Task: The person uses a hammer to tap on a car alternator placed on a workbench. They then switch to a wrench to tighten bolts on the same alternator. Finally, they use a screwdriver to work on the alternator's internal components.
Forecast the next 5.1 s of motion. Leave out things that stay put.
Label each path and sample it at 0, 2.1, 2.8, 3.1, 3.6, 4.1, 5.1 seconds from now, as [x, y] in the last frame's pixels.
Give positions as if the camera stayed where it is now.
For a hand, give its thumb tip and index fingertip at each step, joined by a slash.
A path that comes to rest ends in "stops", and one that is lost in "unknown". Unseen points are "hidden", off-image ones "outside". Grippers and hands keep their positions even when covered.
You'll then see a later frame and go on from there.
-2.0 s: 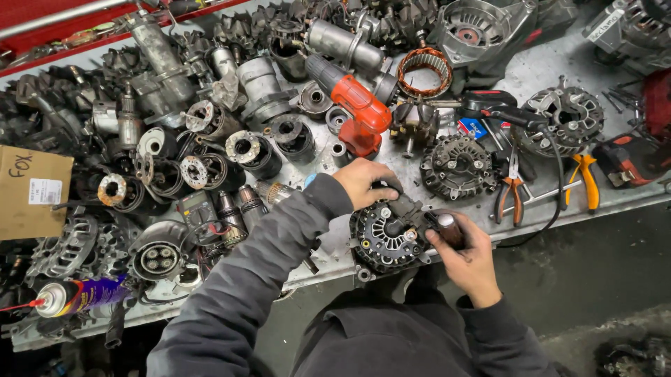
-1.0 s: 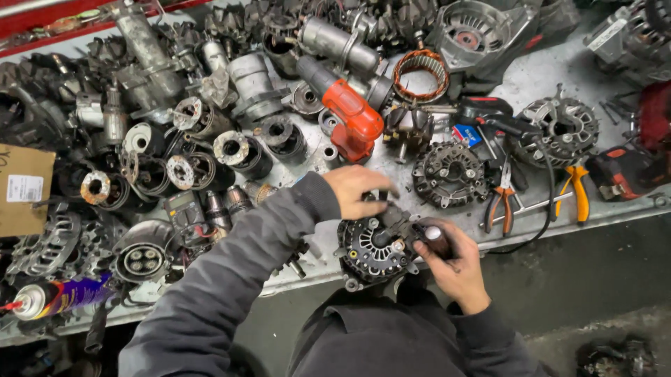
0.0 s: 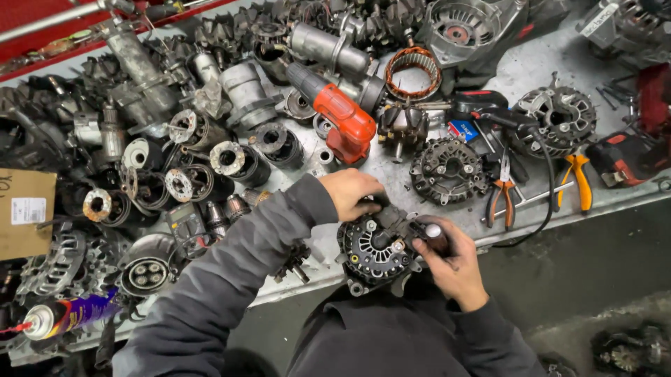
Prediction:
car alternator: [376, 246] hidden [377, 253] [379, 253] [395, 253] [390, 251] [400, 258]
brown-handled screwdriver: [433, 237] hidden [621, 121] stops
T-handle socket wrench: [526, 198] [526, 198] [526, 198] [526, 198] [535, 207] [529, 185] [613, 286]
right hand: [415, 243]/[419, 223] outside outside outside [552, 227]/[540, 202] [537, 206]/[537, 196] [557, 268]/[617, 298]

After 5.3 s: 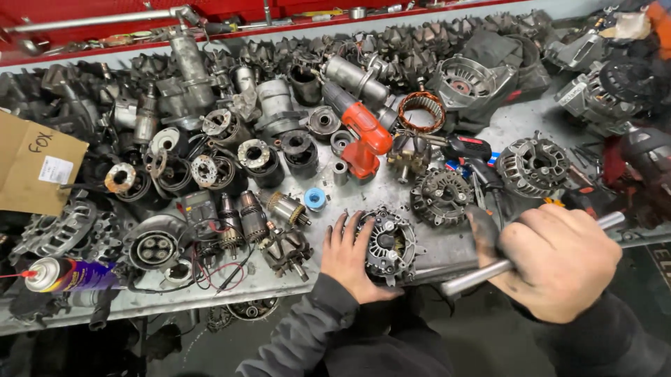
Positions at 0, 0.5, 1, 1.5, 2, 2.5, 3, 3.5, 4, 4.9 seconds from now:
car alternator: [384, 247] [384, 247] [381, 249] [365, 241] [365, 241] [365, 241] [365, 241] [365, 241] [365, 241] [377, 255]
T-handle socket wrench: [529, 257] [468, 231] [480, 302] [440, 248] [397, 196] [365, 174] [378, 165] [405, 161] [390, 177] [524, 237]
left hand: [396, 290]/[370, 217] [400, 289]/[367, 219] [366, 291]/[378, 217] [400, 285]/[406, 267] [404, 265]/[394, 240] [402, 248]/[379, 234] [419, 242]/[411, 219] [428, 273]/[423, 243] [387, 273]/[381, 250] [363, 292]/[367, 269]
right hand: [477, 226]/[519, 253] [421, 225]/[429, 210] [435, 331]/[456, 307] [450, 235]/[424, 253] [396, 244]/[394, 227] [416, 269]/[411, 230] [391, 231]/[407, 215] [390, 229]/[398, 206] [368, 247]/[368, 227] [551, 254]/[531, 239]

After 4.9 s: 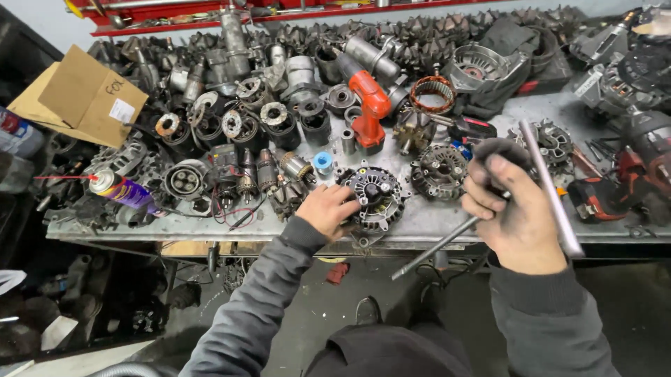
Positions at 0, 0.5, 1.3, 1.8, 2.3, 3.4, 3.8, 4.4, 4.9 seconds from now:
car alternator: [371, 200] [378, 199] [372, 193] [373, 192] [371, 196] [367, 193] [358, 180] stops
T-handle socket wrench: [514, 199] [530, 184] [472, 145] [464, 164] [410, 155] [398, 134] [411, 139] [430, 157] [415, 151]
left hand: [353, 228]/[359, 206] [374, 168]/[364, 162] [402, 224]/[354, 179] [381, 230]/[360, 173] [357, 231]/[361, 173] [370, 224]/[363, 175] [403, 200]/[403, 182] [401, 208]/[401, 190] [399, 211]/[398, 189]
right hand: [498, 162]/[485, 153] [554, 139]/[516, 118] [476, 107]/[455, 95] [482, 154]/[467, 172] [397, 162]/[390, 143] [429, 124]/[381, 109] [445, 100]/[408, 148] [439, 132]/[414, 163] [416, 160]/[404, 158]

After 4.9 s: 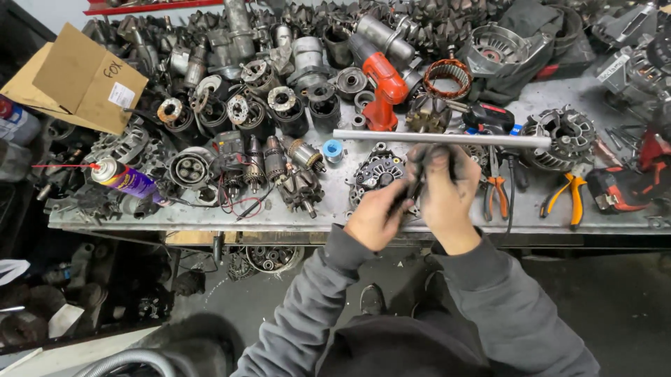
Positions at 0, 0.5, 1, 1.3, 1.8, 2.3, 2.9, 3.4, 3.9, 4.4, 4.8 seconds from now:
T-handle socket wrench: [435, 143] [429, 135] [436, 121] [423, 127] [437, 133] [438, 143] [454, 125] [460, 129] [445, 146] [562, 131] [529, 124]
left hand: [414, 205]/[413, 182] [408, 197]/[409, 176] [416, 191]/[414, 171] [411, 191]/[413, 158] [422, 198]/[419, 167] [420, 195]/[416, 172] [421, 195]/[417, 178] [427, 196]/[407, 179] [406, 222]/[382, 188] [370, 227]/[377, 199] [374, 223]/[382, 214]
right hand: [437, 153]/[422, 150] [418, 143]/[410, 137] [419, 144]/[416, 141] [405, 153]/[410, 139] [410, 156]/[412, 135] [407, 157]/[407, 140] [468, 110]/[438, 131] [426, 142]/[432, 131] [400, 140]/[403, 132] [585, 86]/[551, 75] [543, 70]/[518, 66]

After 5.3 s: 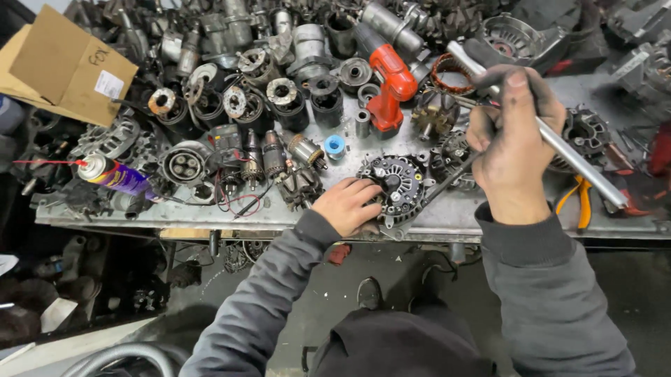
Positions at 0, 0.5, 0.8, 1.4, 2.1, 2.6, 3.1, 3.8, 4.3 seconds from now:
car alternator: [393, 188] [388, 185] [391, 182] [391, 189] [382, 181] [390, 182] [394, 184] [379, 186] [379, 186]
T-handle socket wrench: [519, 128] [518, 125] [527, 120] [524, 129] [487, 120] [449, 125] [472, 170] [459, 144] [494, 173]
left hand: [370, 219]/[377, 206] [368, 213]/[364, 211] [367, 215]/[364, 211] [414, 164]/[378, 117] [406, 214]/[354, 171] [373, 217]/[379, 155] [399, 215]/[395, 160] [433, 193]/[440, 164] [426, 188]/[434, 170]
right hand: [519, 72]/[487, 85] [521, 78]/[488, 93] [525, 73]/[495, 81] [526, 82]/[496, 90] [507, 106]/[477, 131] [458, 84]/[449, 80] [455, 154]/[453, 97] [464, 159]/[454, 140] [471, 158]/[523, 105]

